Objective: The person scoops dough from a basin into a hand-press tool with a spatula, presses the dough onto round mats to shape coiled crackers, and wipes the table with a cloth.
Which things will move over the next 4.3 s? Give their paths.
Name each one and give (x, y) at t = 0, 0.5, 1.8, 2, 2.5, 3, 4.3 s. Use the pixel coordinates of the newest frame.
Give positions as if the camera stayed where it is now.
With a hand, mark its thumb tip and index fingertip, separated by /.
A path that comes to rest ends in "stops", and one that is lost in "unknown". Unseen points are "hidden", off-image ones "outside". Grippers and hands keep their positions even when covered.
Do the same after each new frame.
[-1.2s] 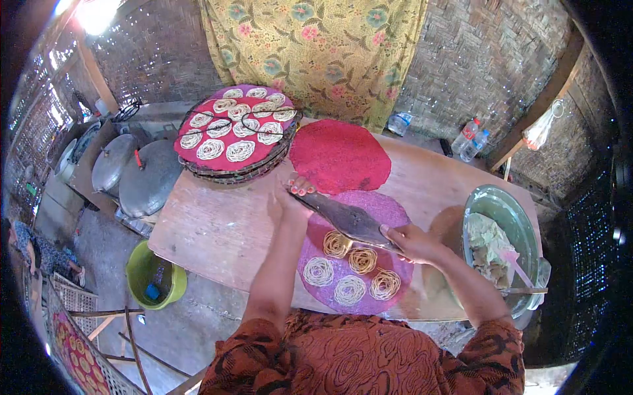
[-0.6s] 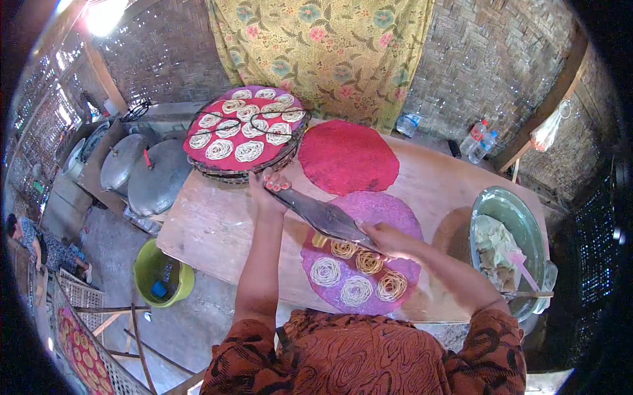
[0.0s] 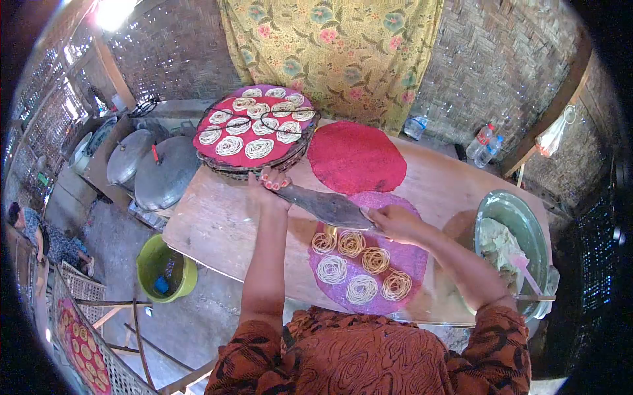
dark wooden press plunger with white piston: (329, 207) (333, 214) (259, 217) (274, 218) (340, 288) (347, 218) (270, 269)
long-handled metal press with brass cylinder: (330, 228) hidden hidden hidden (396, 312) (474, 293) (241, 369)
left hand: (250, 169)/(262, 179) (258, 177)/(268, 187) (132, 178)/(153, 191) (190, 210)/(231, 170) (386, 300)/(389, 263) (405, 277)/(406, 257) (261, 359)/(236, 336)
right hand: (364, 211)/(379, 236) (369, 217)/(382, 237) (327, 207)/(315, 214) (353, 243)/(348, 204) (387, 241)/(373, 242) (468, 240)/(483, 210) (550, 266)/(548, 266)

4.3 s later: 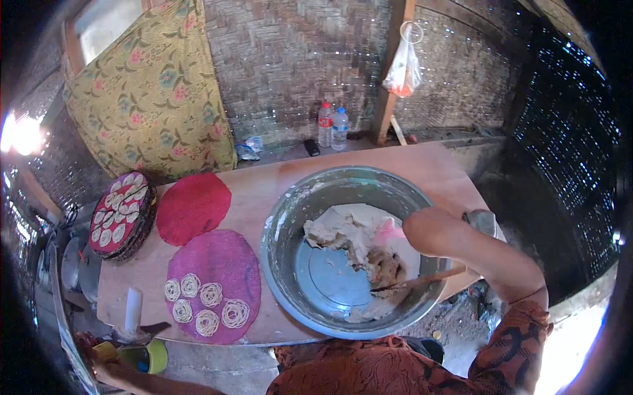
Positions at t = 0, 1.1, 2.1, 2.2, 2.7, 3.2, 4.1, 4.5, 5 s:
long-handled metal press with brass cylinder: (83, 354) (87, 324) (87, 324) (87, 324) (82, 321) (80, 326) (84, 319) (86, 328) (89, 337)
pink plastic spatula: (392, 233) (326, 207) (389, 232) (401, 234) (398, 230) (406, 220) (345, 229) (357, 183) (361, 235)
left hand: (87, 349)/(81, 338) (94, 313)/(91, 311) (96, 312)/(93, 310) (96, 311)/(91, 308) (91, 310)/(87, 306) (87, 317)/(82, 311) (90, 310)/(86, 305) (93, 317)/(89, 314) (91, 324)/(87, 319)
right hand: (419, 236)/(419, 236) (327, 200)/(327, 198) (415, 222)/(401, 222) (423, 227)/(408, 224) (413, 223)/(415, 221) (424, 213)/(418, 214) (359, 225)/(360, 224) (346, 216)/(351, 215) (373, 220)/(374, 219)

